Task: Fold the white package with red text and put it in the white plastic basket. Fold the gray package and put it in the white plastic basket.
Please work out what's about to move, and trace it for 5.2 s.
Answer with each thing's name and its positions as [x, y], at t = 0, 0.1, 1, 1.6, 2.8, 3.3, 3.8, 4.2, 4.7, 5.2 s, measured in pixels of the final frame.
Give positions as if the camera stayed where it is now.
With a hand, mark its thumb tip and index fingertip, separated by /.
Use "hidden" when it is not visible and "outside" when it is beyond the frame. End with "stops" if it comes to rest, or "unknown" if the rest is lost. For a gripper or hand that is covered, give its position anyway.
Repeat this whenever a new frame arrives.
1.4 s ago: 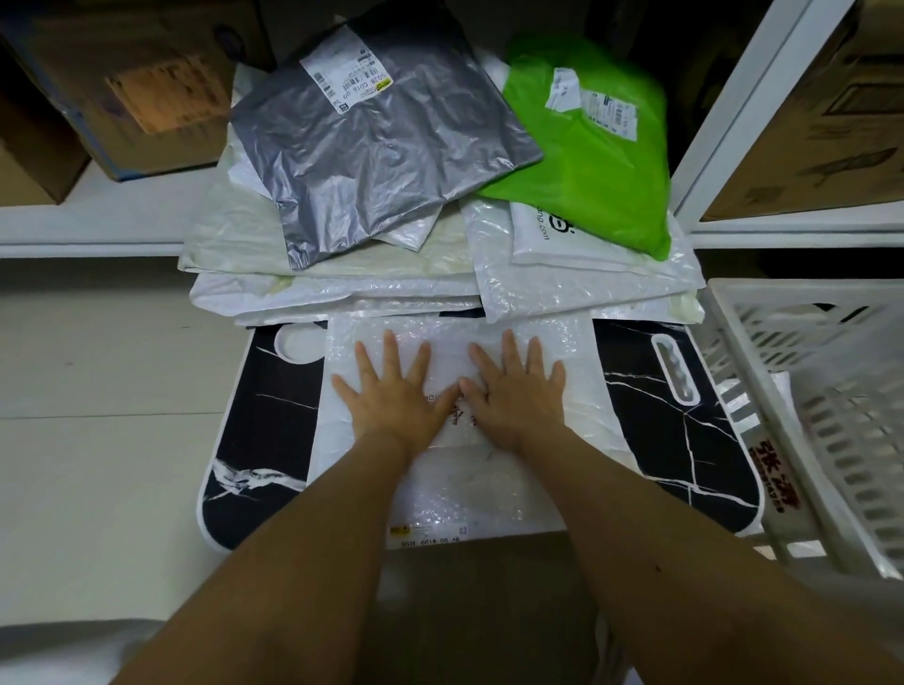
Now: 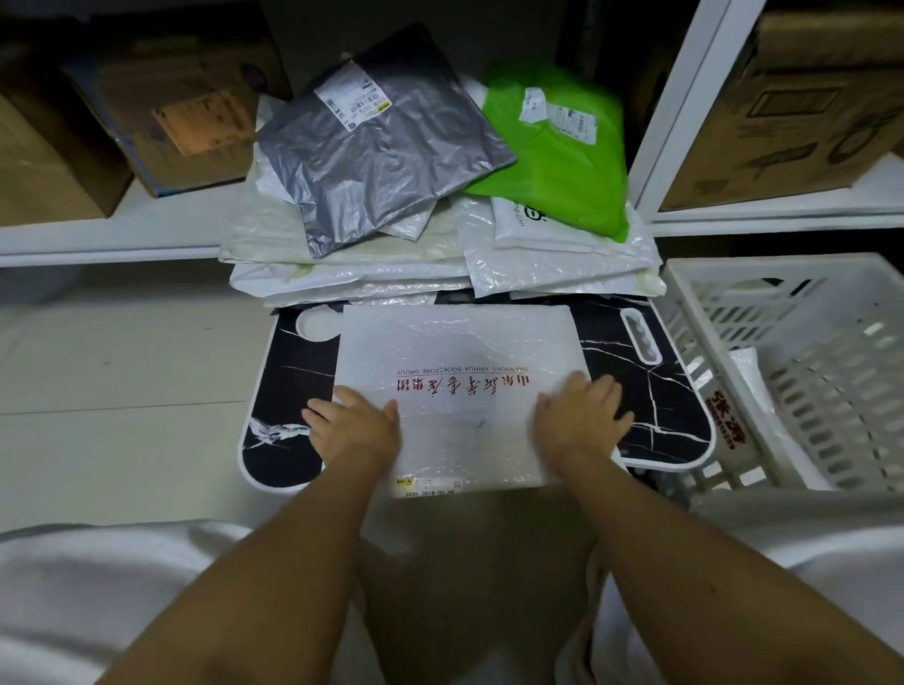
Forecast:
white package with red text: [463, 395] [464, 395] [551, 391] [866, 310] hidden hidden [797, 437] stops
left hand: [388, 400]/[329, 387] [385, 399]/[334, 387] [408, 332]/[385, 316] [728, 217]/[706, 210] unknown
right hand: [546, 391]/[581, 371] [559, 394]/[599, 385] [700, 323]/[700, 298] outside unknown

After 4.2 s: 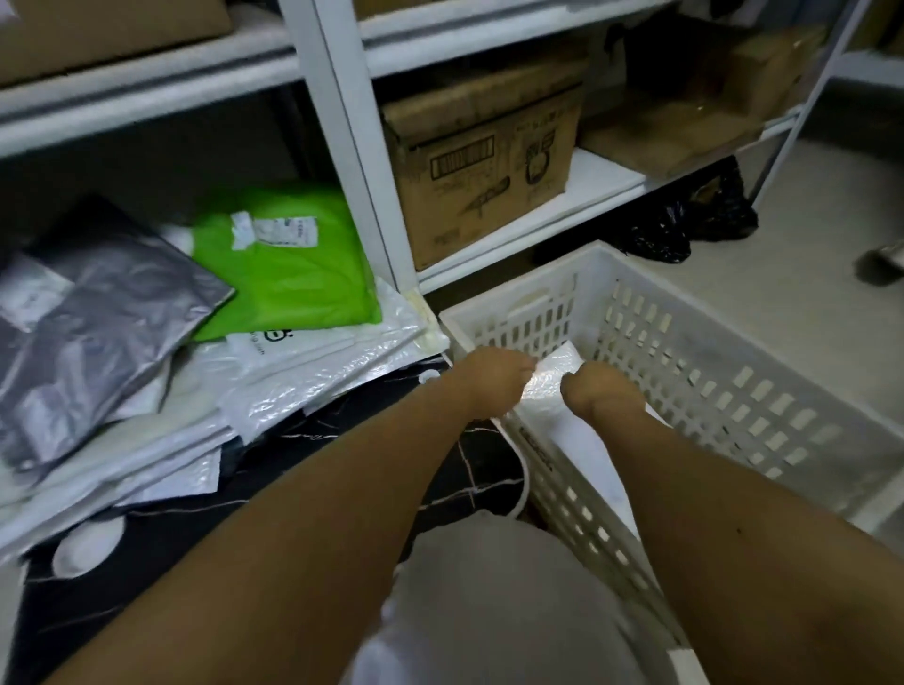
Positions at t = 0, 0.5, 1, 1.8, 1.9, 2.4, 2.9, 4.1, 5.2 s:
gray plastic package: [92, 325] [92, 325] [88, 320] [80, 386] [112, 416] [187, 606] [252, 585] [265, 570] [274, 563]
left hand: [520, 371]/[524, 374] [237, 389]/[241, 404] [8, 445]/outside outside outside outside outside [234, 640]/[207, 593] [236, 583]/[206, 548]
right hand: [576, 379]/[582, 383] [312, 370]/[337, 374] [149, 365]/[153, 343] [143, 395]/[162, 395] [193, 430]/[223, 437] [315, 638]/[363, 596] [357, 630]/[384, 611] [246, 643]/[257, 597] [239, 576]/[259, 510]

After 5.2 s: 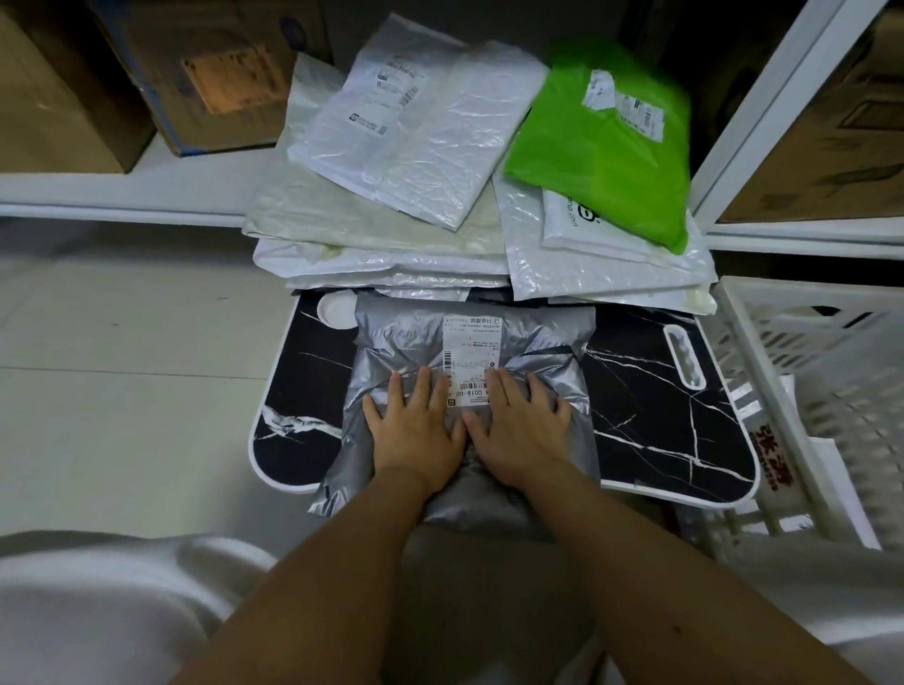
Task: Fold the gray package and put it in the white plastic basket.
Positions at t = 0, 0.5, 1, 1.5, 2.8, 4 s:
left hand: [463, 408]/[441, 366] [455, 362]/[449, 332] [457, 367]/[447, 332] [471, 344]/[460, 309] [457, 450]/[425, 406] [436, 393]/[402, 372]
right hand: [467, 404]/[492, 362] [465, 366]/[468, 335] [462, 369]/[480, 335] [471, 347]/[481, 317] [470, 450]/[506, 406] [501, 400]/[525, 376]

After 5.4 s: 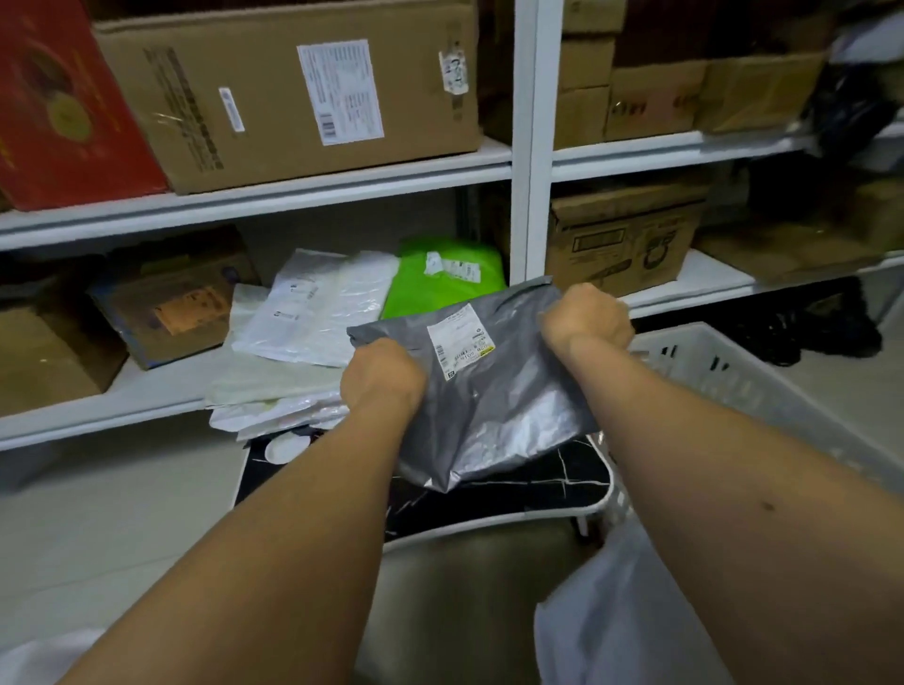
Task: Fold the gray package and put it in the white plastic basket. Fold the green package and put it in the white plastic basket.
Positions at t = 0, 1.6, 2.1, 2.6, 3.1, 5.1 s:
gray plastic package: [477, 381] [661, 463] [673, 461] [674, 452] [653, 445] [653, 445]
green plastic package: [445, 280] [445, 280] [445, 280] [445, 280] [445, 280] [505, 255]
right hand: [559, 304]/[569, 303] [662, 437]/[678, 418] [608, 484]/[642, 460] [632, 417]/[666, 402] [598, 337]/[626, 339] [496, 195]/[496, 183]

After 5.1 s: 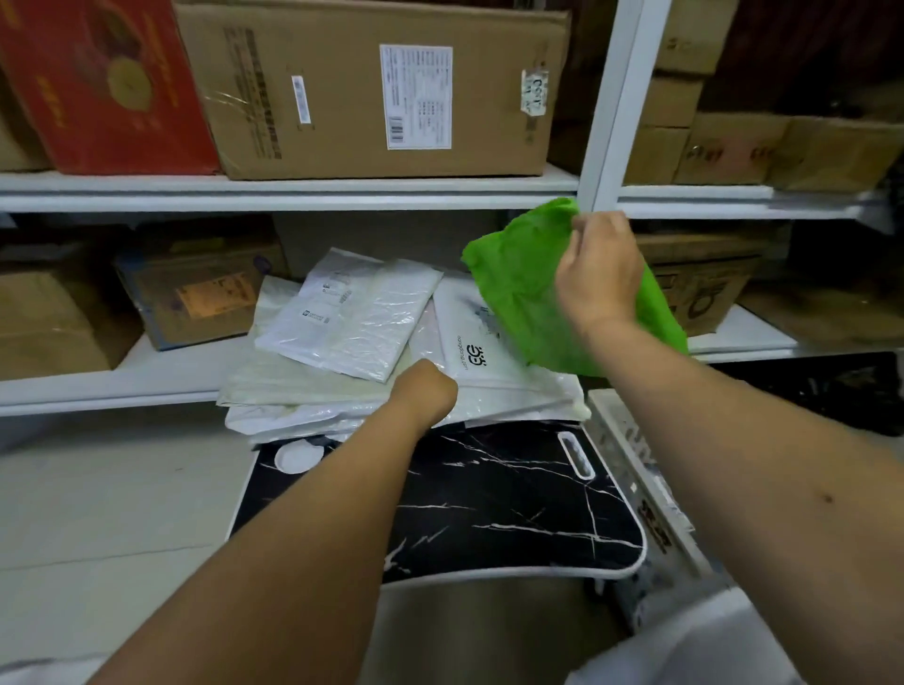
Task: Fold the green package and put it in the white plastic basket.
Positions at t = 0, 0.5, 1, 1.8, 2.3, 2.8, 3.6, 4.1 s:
green plastic package: [565, 290] [468, 332] [449, 465] [431, 508] [428, 522] [429, 523] [430, 529] [430, 536]
right hand: [582, 230]/[580, 217] [609, 216]/[602, 206] [542, 443]/[547, 464] [453, 502]/[480, 466] [427, 535]/[469, 502] [436, 540]/[467, 527] [422, 502]/[443, 463] [413, 462]/[420, 442]

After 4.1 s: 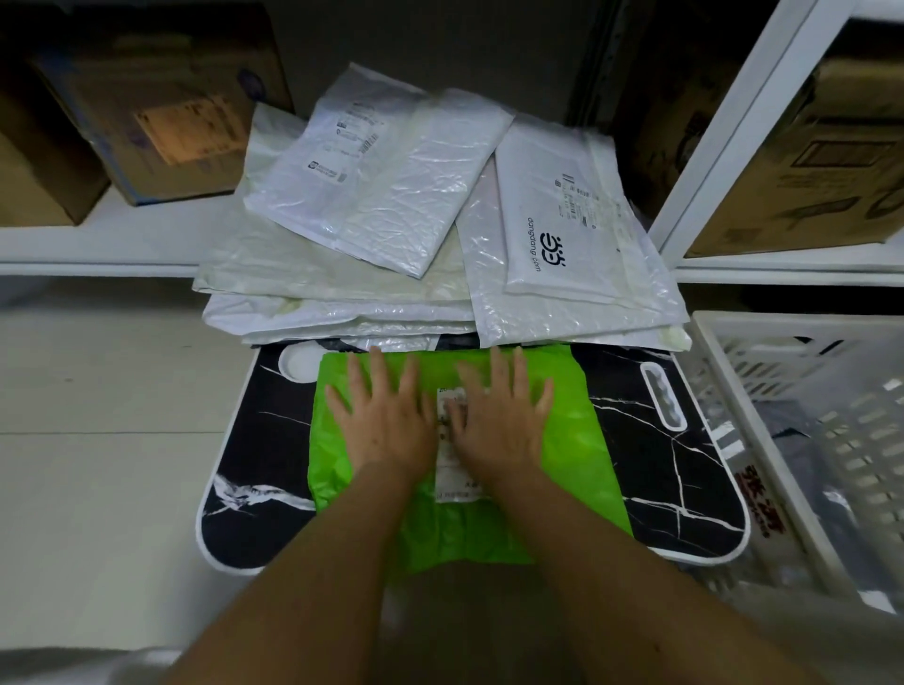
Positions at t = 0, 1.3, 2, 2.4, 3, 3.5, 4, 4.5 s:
green plastic package: [460, 455] [465, 456] [462, 464] [457, 466] [493, 482] [850, 429] outside [823, 488]
left hand: [424, 388]/[410, 354] [460, 443]/[408, 402] [423, 489]/[359, 447] [333, 481]/[295, 461] [338, 465]/[310, 448] [649, 350]/[615, 330] [855, 375]/[823, 365] [775, 465]/[751, 447]
right hand: [454, 394]/[463, 365] [480, 438]/[523, 404] [500, 479]/[531, 437] [586, 451]/[606, 441] [638, 447]/[633, 446] outside outside outside

